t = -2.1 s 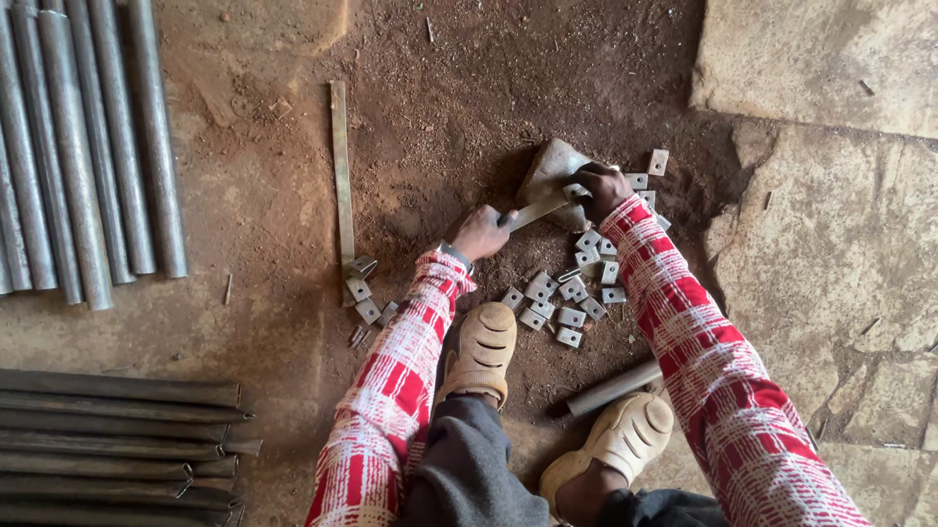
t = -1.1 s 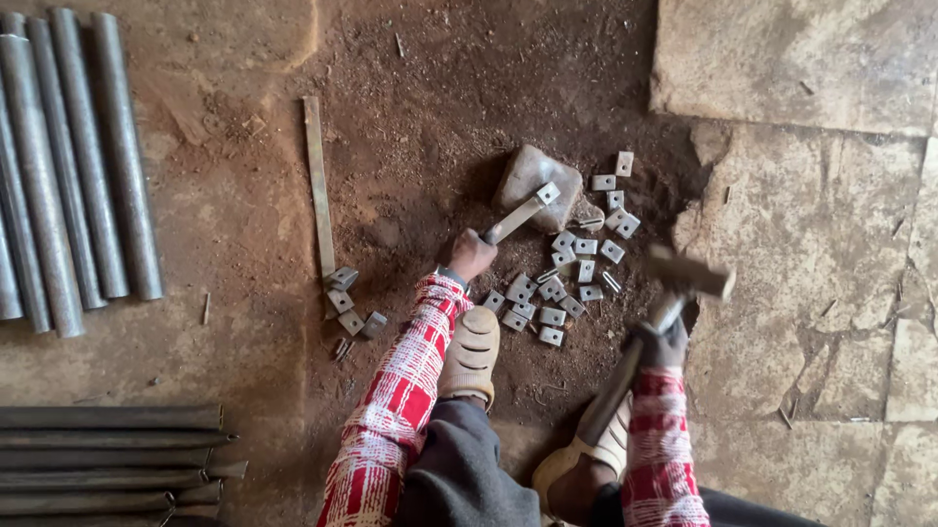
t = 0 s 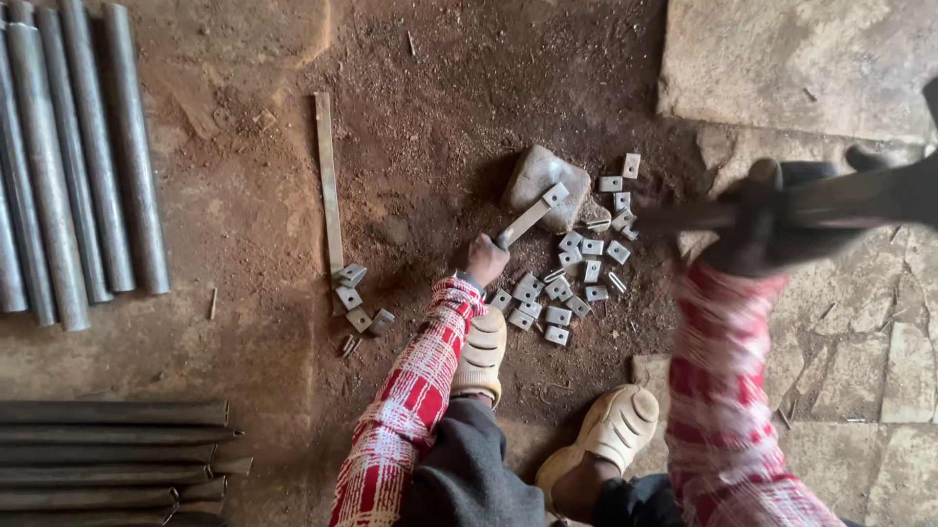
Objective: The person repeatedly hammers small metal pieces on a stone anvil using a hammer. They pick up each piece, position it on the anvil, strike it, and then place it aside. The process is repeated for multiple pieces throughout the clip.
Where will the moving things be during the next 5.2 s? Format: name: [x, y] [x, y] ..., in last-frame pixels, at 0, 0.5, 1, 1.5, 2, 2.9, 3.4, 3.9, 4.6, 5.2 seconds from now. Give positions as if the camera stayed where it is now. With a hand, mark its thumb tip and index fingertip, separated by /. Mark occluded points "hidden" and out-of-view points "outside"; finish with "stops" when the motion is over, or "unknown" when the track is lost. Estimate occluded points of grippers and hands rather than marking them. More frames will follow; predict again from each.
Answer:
metal-handled sledge hammer: [865, 198] [699, 155] [643, 171] [633, 234] [669, 349] [648, 347] [648, 347] [648, 347] [648, 347] [667, 342]
short flat metal bar: [526, 220] [528, 222] [528, 225] [531, 219] [568, 227] [448, 206] [235, 274] [472, 267] [504, 223] [509, 218]
small folded metal bracket: [555, 195] [555, 198] [555, 201] [559, 194] [601, 224] hidden hidden hidden hidden hidden
small folded metal bracket: [352, 274] [352, 274] [352, 274] [352, 274] [352, 274] [352, 274] [322, 282] [540, 226] [545, 198] [544, 192]
left hand: [507, 232]/[489, 241] [507, 237]/[488, 242] [507, 235]/[492, 242] [513, 240]/[503, 253] [533, 236]/[534, 217] [426, 253]/[421, 266] [253, 318]/[267, 335] [447, 280]/[435, 302] [481, 227]/[460, 251] [489, 233]/[467, 243]
right hand: [754, 180]/[803, 159] [638, 215]/[681, 189] [609, 224]/[643, 194] [594, 281]/[632, 257] [646, 332]/[687, 327] [500, 299]/[507, 281] [344, 282]/[339, 275] [536, 230]/[531, 210] [551, 207]/[545, 182] [652, 355]/[667, 355]

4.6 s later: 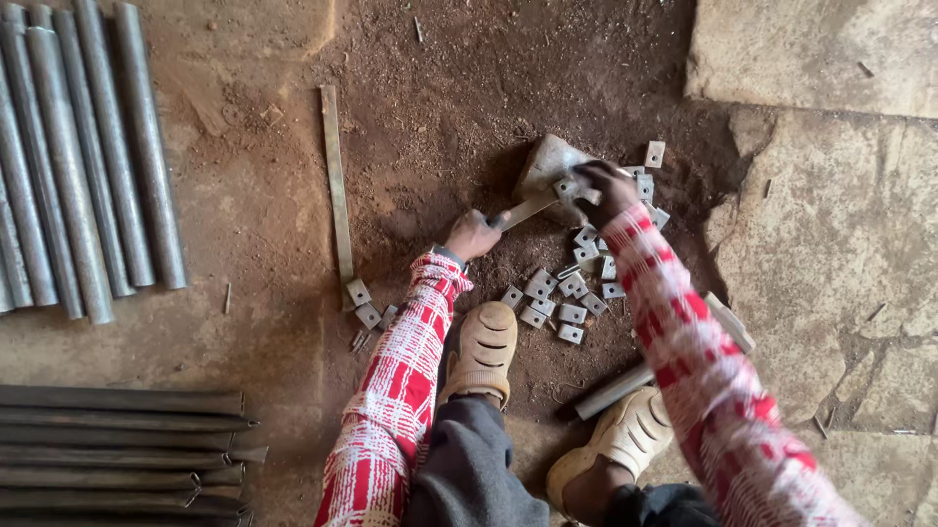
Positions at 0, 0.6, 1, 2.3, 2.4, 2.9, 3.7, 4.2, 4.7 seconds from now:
metal-handled sledge hammer: [633, 381] [698, 342] [855, 241] [653, 168] [736, 152] [660, 164] [694, 330] [601, 360] [601, 360]
short flat metal bar: [529, 209] [536, 204] [532, 206] [543, 217] [543, 215] [544, 214] [597, 203] [472, 192] [231, 231]
small folded metal bracket: [567, 187] [571, 178] [564, 179] [571, 191] [572, 190] [573, 187] [641, 183] hidden hidden
small folded metal bracket: [358, 291] [358, 291] [358, 291] [358, 291] [358, 291] [358, 291] [358, 291] [358, 291] [314, 292]
left hand: [505, 213]/[483, 238] [514, 220]/[492, 229] [511, 219]/[489, 230] [526, 225]/[501, 226] [526, 227]/[502, 230] [525, 222]/[507, 227] [553, 224]/[543, 210] [443, 240]/[436, 250] [246, 283]/[260, 302]
right hand: [577, 195]/[572, 168] [683, 352]/[701, 352] [707, 325]/[765, 302] [627, 231]/[662, 207] [678, 209]/[726, 185] [627, 214]/[666, 190] [655, 330]/[706, 330] [492, 296]/[500, 274] [333, 292]/[312, 280]

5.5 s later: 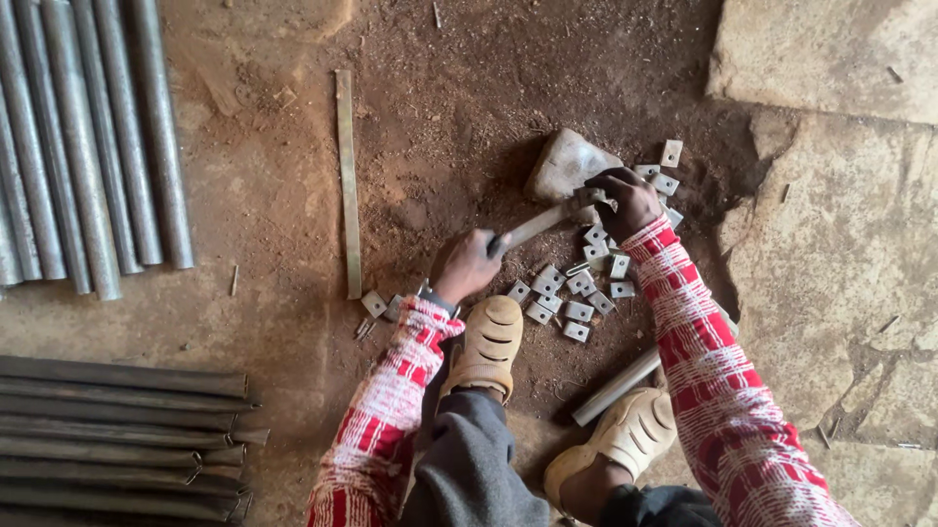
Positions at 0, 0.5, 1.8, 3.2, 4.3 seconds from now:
metal-handled sledge hammer: [638, 372] [638, 372] [897, 195] [660, 193] [710, 335]
short flat metal bar: [536, 225] [541, 200] [553, 196] [561, 201] [611, 199]
small folded metal bracket: [591, 196] [582, 179] [588, 174] [593, 177] [651, 181]
left hand: [508, 238]/[495, 262] [520, 207]/[498, 229] [532, 208]/[512, 216] [539, 215]/[517, 216] [576, 224]/[566, 207]
right hand: [589, 194]/[584, 183] [602, 184]/[595, 155] [742, 201]/[761, 181] [619, 208]/[643, 173] [676, 332]/[723, 331]

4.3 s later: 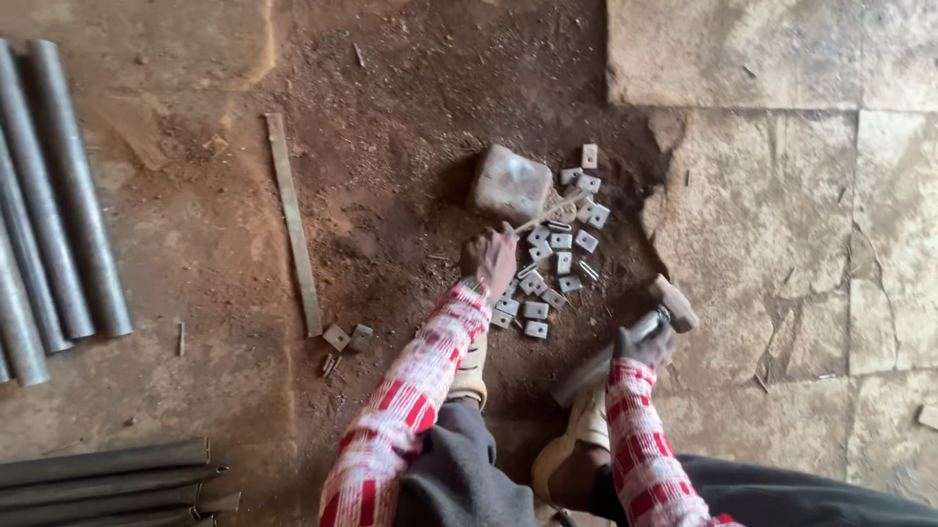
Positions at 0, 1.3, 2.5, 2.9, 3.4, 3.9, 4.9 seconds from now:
metal-handled sledge hammer: [648, 324] [576, 357] [576, 357] [631, 340] [645, 330] [762, 259] [589, 201]
short flat metal bar: [542, 217] [232, 306] [473, 226] [480, 221] [482, 223] [478, 225] [487, 227]
small folded metal bracket: [361, 338] [366, 337] [504, 205] stops
left hand: [516, 243]/[504, 229] [237, 353]/[249, 365] [451, 236]/[438, 263] [459, 229]/[444, 255] [462, 237]/[445, 245] [461, 240]/[446, 246] [471, 240]/[454, 246]
right hand: [619, 327]/[658, 320] [384, 335]/[384, 316] [505, 203]/[488, 196] [607, 275]/[616, 271] [618, 328]/[626, 321] [705, 274]/[726, 226] [587, 217]/[579, 202]

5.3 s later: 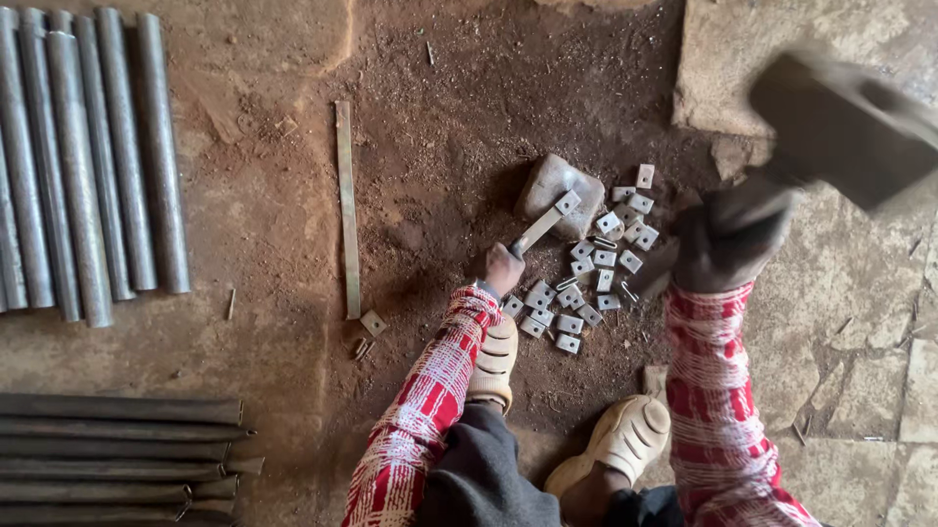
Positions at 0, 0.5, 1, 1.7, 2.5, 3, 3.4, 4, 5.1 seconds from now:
metal-handled sledge hammer: [806, 154] [716, 173] [652, 256] [657, 355] [657, 355] [657, 355] [657, 355] [657, 355] [652, 372]
short flat metal bar: [539, 227] [539, 230] [543, 222] [626, 209] [252, 248] [368, 259] [495, 252] [499, 244] [529, 225]
small folded metal bracket: [372, 322] [372, 322] [372, 322] [372, 322] [341, 320] [503, 250] [567, 215] [571, 215] [562, 203]
left hand: [523, 240]/[504, 243] [526, 242]/[507, 239] [527, 236]/[509, 237] [565, 241]/[560, 236] [264, 300]/[275, 312] [360, 300]/[360, 315] [474, 281]/[460, 303] [480, 269]/[468, 290] [508, 236]/[486, 248]
right hand: [658, 214]/[641, 222] [644, 230]/[695, 205] [606, 296]/[634, 277] [623, 315]/[654, 308] [343, 334]/[347, 307] [512, 247]/[512, 251] [572, 215]/[582, 213] [574, 219]/[570, 216] [645, 308]/[684, 297]

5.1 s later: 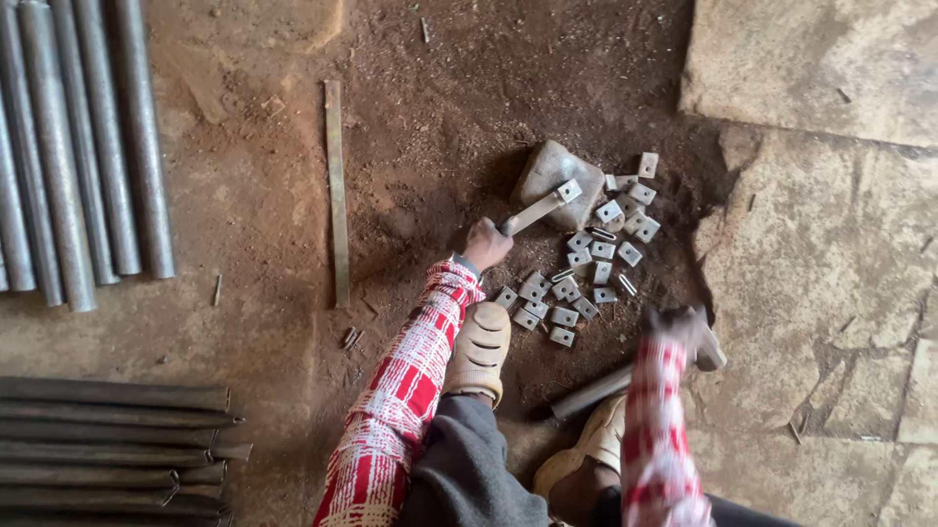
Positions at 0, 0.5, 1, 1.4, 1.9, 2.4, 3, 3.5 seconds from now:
metal-handled sledge hammer: [652, 366] [679, 355] [910, 180] [628, 185] [745, 189] [855, 150] [733, 167] [667, 289]
short flat metal bar: [533, 212] [538, 214] [533, 212] [539, 219] [538, 212] [538, 211] [541, 210] [567, 196]
small folded metal bracket: [569, 190] [568, 191] [565, 187] [569, 196] [569, 189] [569, 188] [572, 186] [603, 174]
left hand: [512, 223]/[489, 234] [521, 238]/[501, 234] [508, 231]/[492, 235] [518, 228]/[502, 225] [517, 224]/[502, 234] [522, 226]/[503, 230] [520, 223]/[503, 228] [531, 227]/[519, 225]
right hand: [649, 300]/[690, 290] [655, 332]/[669, 329] [761, 258]/[799, 226] [599, 240]/[626, 196] [629, 216]/[637, 203] [652, 211]/[669, 183] [660, 207]/[689, 193] [620, 318]/[646, 312]

